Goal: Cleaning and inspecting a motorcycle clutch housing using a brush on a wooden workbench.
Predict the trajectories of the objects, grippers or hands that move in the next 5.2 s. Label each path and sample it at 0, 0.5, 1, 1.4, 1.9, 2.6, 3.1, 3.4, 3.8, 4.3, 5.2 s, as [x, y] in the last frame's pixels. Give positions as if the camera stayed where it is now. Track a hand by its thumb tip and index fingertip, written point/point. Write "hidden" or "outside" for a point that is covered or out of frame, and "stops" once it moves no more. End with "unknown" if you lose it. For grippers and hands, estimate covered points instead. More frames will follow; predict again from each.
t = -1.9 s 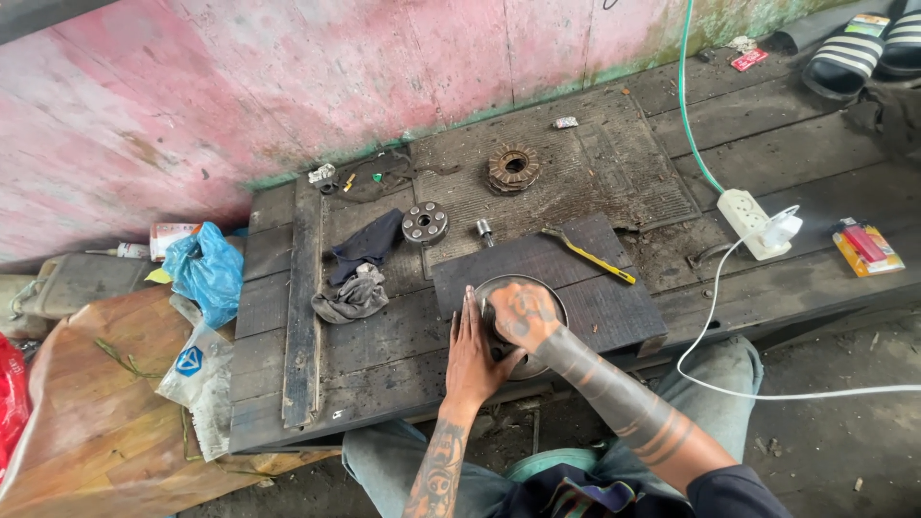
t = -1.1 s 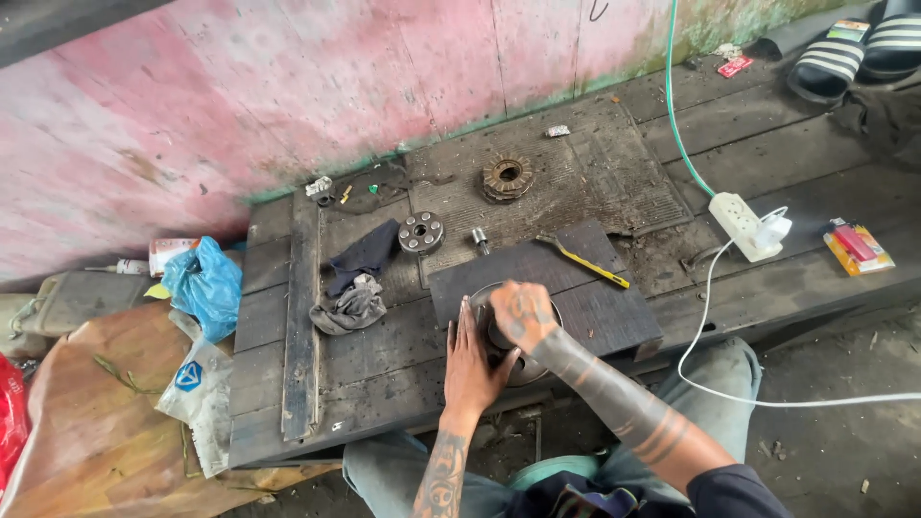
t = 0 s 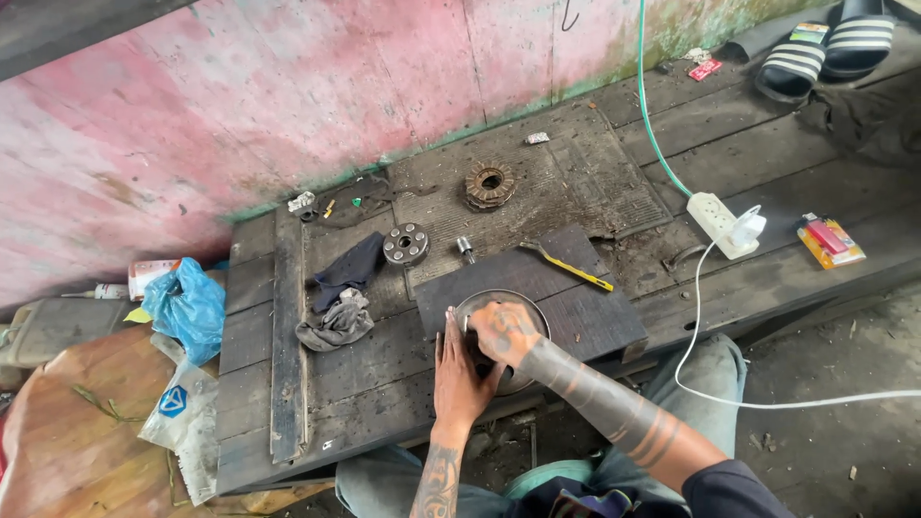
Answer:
left hand: [508, 359]/[451, 313] [505, 365]/[451, 315] [505, 365]/[450, 315] [506, 364]/[451, 313] [509, 362]/[449, 314] [502, 351]/[465, 324] [502, 351]/[466, 324] [500, 350]/[466, 325] [501, 353]/[461, 320] [501, 354]/[440, 313] [504, 356]/[442, 315]
right hand: [492, 330]/[489, 336] [479, 322]/[489, 339] [473, 319]/[487, 337] [470, 317]/[482, 325] [501, 309]/[505, 321] [519, 312]/[521, 300] [536, 304]/[541, 304] [524, 295]/[540, 300] [496, 304]/[506, 316] [470, 312]/[481, 327] [481, 309]/[488, 317]

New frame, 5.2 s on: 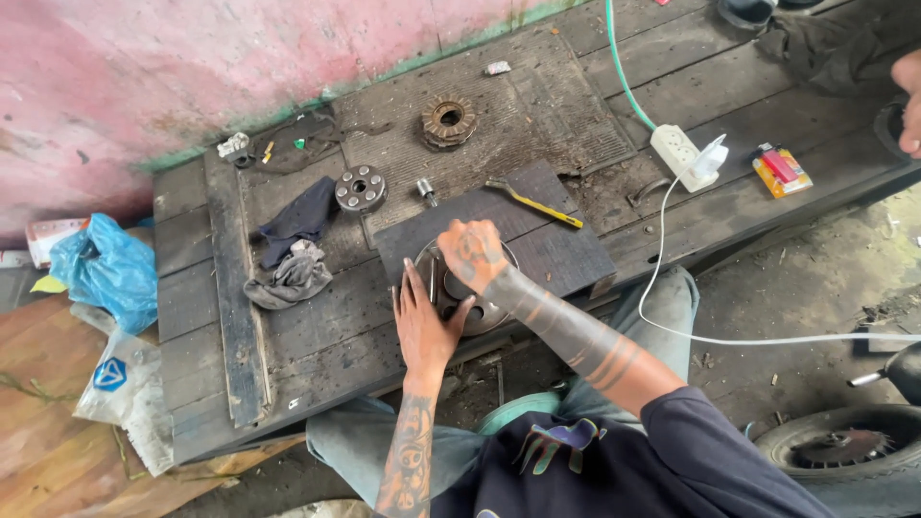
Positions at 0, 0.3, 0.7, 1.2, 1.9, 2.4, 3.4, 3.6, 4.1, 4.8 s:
round metal clutch housing: [466, 282] [465, 282] [463, 281] [463, 280] [432, 310] [415, 326] [315, 372] [315, 385] [304, 398] [320, 398]
yellow-handled brush: [537, 204] [537, 204] [537, 204] [537, 204] [537, 204] [537, 204] [530, 206] [525, 198] [489, 324] [496, 249]
small black-handled metal scraper: hidden hidden hidden [515, 261] [554, 247] [550, 250] [543, 210] [542, 203] [516, 284] [485, 242]
left hand: [476, 296]/[407, 259] [478, 300]/[407, 260] [476, 301]/[401, 260] [502, 336]/[470, 276] [402, 325]/[398, 312] [371, 337]/[368, 337] [282, 396]/[267, 403] [282, 415]/[269, 419] [270, 430]/[254, 438] [282, 426]/[264, 434]
right hand: [447, 251]/[454, 259] [471, 266]/[468, 259] [428, 273]/[438, 250] [498, 260]/[502, 258] [543, 247]/[533, 240] [543, 256]/[537, 248] [553, 235]/[564, 213] [549, 223]/[557, 214] [505, 300]/[514, 305] [517, 243]/[531, 253]

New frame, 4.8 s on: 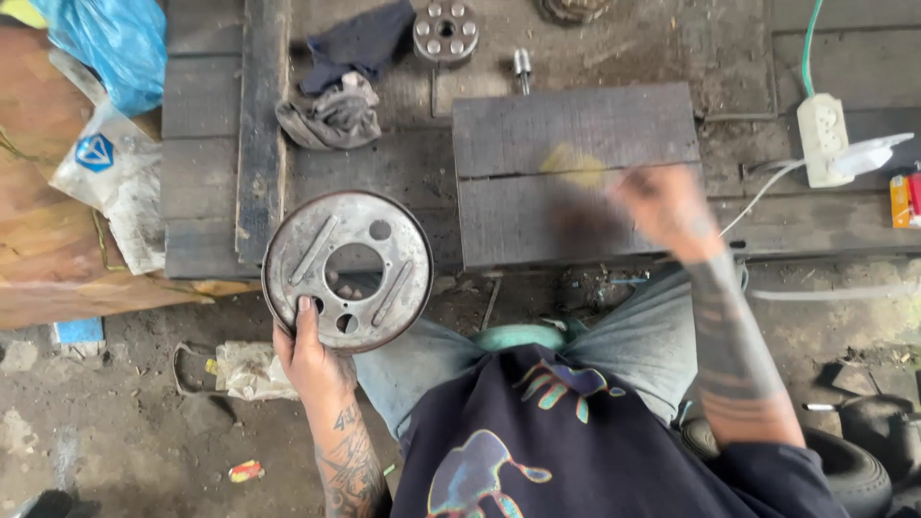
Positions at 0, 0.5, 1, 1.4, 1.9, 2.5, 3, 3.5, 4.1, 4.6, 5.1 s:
round metal clutch housing: [350, 270] [346, 267] [349, 268] [352, 274] [368, 261] [395, 256] [397, 271] [419, 270] [414, 268] [363, 266] [350, 279]
yellow-handled brush: [587, 171] [538, 124] [495, 144] [544, 106] [624, 88] [621, 69] [634, 202] [719, 170] [620, 207] [641, 108] [512, 266]
small black-handled metal scraper: [584, 158] [574, 113] [528, 118] [578, 94] [638, 88] [636, 65] hidden hidden hidden [661, 110] [549, 247]
left hand: [305, 288]/[278, 288] [304, 293]/[275, 290] [300, 301]/[278, 287] [304, 301]/[282, 285] [322, 288]/[296, 272] [345, 279]/[321, 260] [352, 289]/[324, 273] [373, 286]/[342, 265] [368, 288]/[336, 268] [314, 310]/[284, 302] [302, 328]/[274, 319]
right hand: [618, 174]/[625, 191] [552, 157]/[574, 169] [524, 139]/[531, 148] [567, 112]/[580, 130] [613, 112]/[628, 124] [608, 94]/[620, 100] [676, 194]/[681, 203] [754, 184]/[745, 184] [660, 180]/[657, 183] [627, 149]/[642, 148] [545, 261]/[553, 256]

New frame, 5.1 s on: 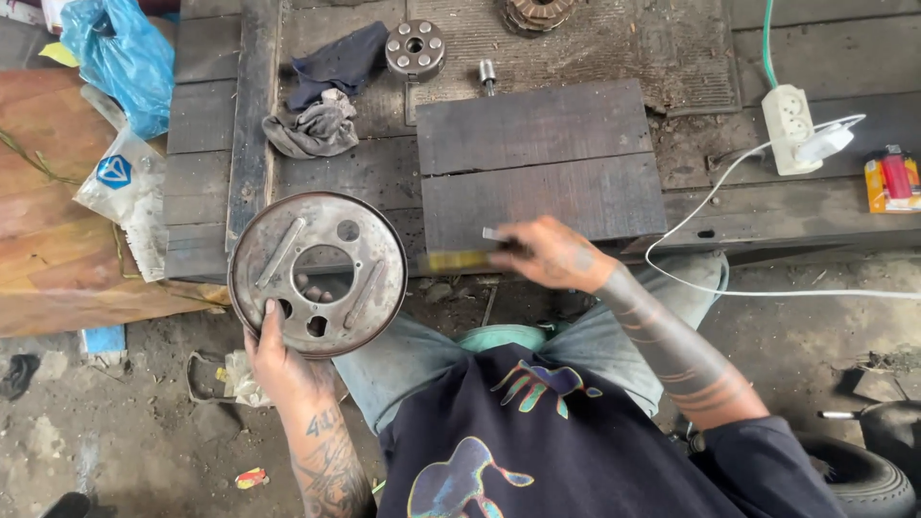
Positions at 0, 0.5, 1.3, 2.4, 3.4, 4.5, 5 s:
round metal clutch housing: [319, 273] [316, 273] [365, 210] [475, 216] [488, 189] stops
yellow-handled brush: [468, 259] [495, 303] [519, 256] [577, 175] [577, 104] [582, 119] [582, 119]
small black-handled metal scraper: [505, 242] [530, 280] [552, 265] [619, 179] [590, 126] [514, 145] hidden
left hand: [271, 316]/[248, 309] [268, 309]/[247, 304] [296, 235]/[316, 218] [440, 220]/[419, 202] [478, 211]/[432, 164] [516, 249]/[480, 190] [516, 250]/[492, 198]
right hand: [502, 254]/[510, 250] [530, 294]/[532, 284] [545, 260]/[553, 260] [615, 182]/[626, 183] [594, 137]/[604, 132] [520, 160]/[535, 155] [500, 150]/[496, 163]

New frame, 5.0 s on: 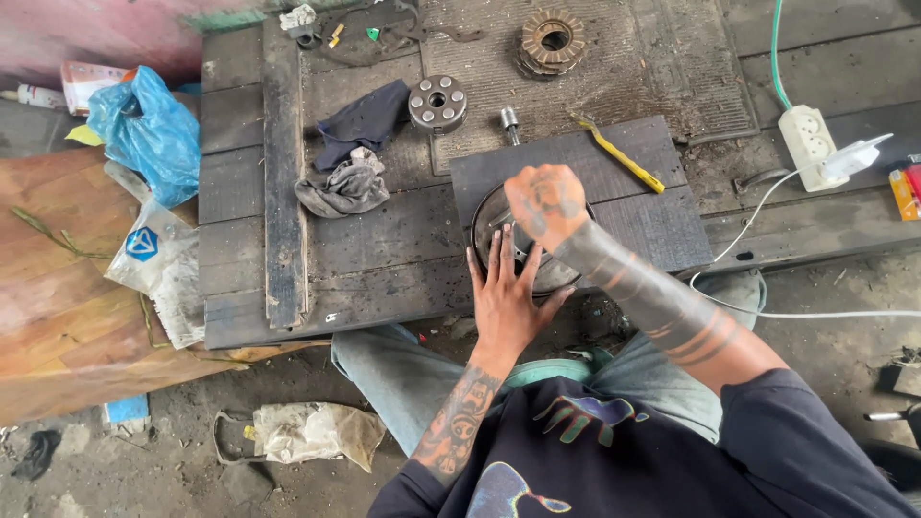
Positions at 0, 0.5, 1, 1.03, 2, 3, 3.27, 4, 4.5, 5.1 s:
round metal clutch housing: [532, 239] [536, 235] [534, 236] [534, 237] [534, 238] [533, 237] [533, 237] [544, 254] [466, 200] [455, 212]
small black-handled metal scraper: hidden hidden hidden hidden hidden hidden hidden [602, 180] [679, 207] [639, 228]
left hand: [570, 291]/[541, 242] [568, 289]/[539, 255] [569, 292]/[537, 259] [569, 292]/[538, 252] [566, 292]/[537, 249] [565, 289]/[538, 242] [566, 290]/[538, 242] [544, 299]/[543, 271] [445, 224]/[450, 227] [430, 228]/[413, 236]
right hand: [533, 189]/[532, 203] [512, 193]/[531, 213] [519, 225]/[529, 230] [516, 215]/[533, 218] [506, 192]/[517, 184] [503, 197]/[516, 208] [514, 187]/[525, 194] [600, 187]/[597, 180] [676, 209]/[661, 197] [632, 230]/[620, 225]

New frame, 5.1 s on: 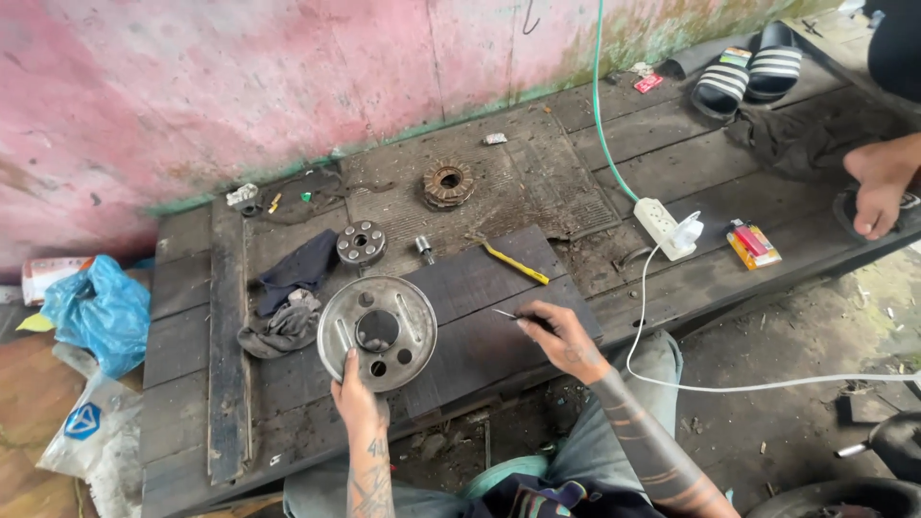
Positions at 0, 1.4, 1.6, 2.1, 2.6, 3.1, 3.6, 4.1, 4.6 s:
round metal clutch housing: [377, 332] [431, 325] [442, 329] [456, 323] [465, 324] stops
small black-handled metal scraper: [527, 318] [522, 319] [524, 316] [532, 313] [535, 317] [531, 329] [524, 321] [517, 315] [491, 305]
left hand: [352, 351]/[344, 360] [413, 343]/[397, 325] [428, 343]/[393, 331] [460, 353]/[401, 329] [476, 355]/[417, 330] [493, 357]/[450, 304] [491, 358]/[449, 302] stops
right hand: [520, 322]/[513, 318] [522, 325]/[515, 311] [525, 323]/[518, 308] [527, 320]/[528, 303] [524, 319]/[525, 302] [526, 331]/[522, 321] [516, 346]/[515, 336] [520, 331]/[522, 314] [501, 321]/[498, 307]

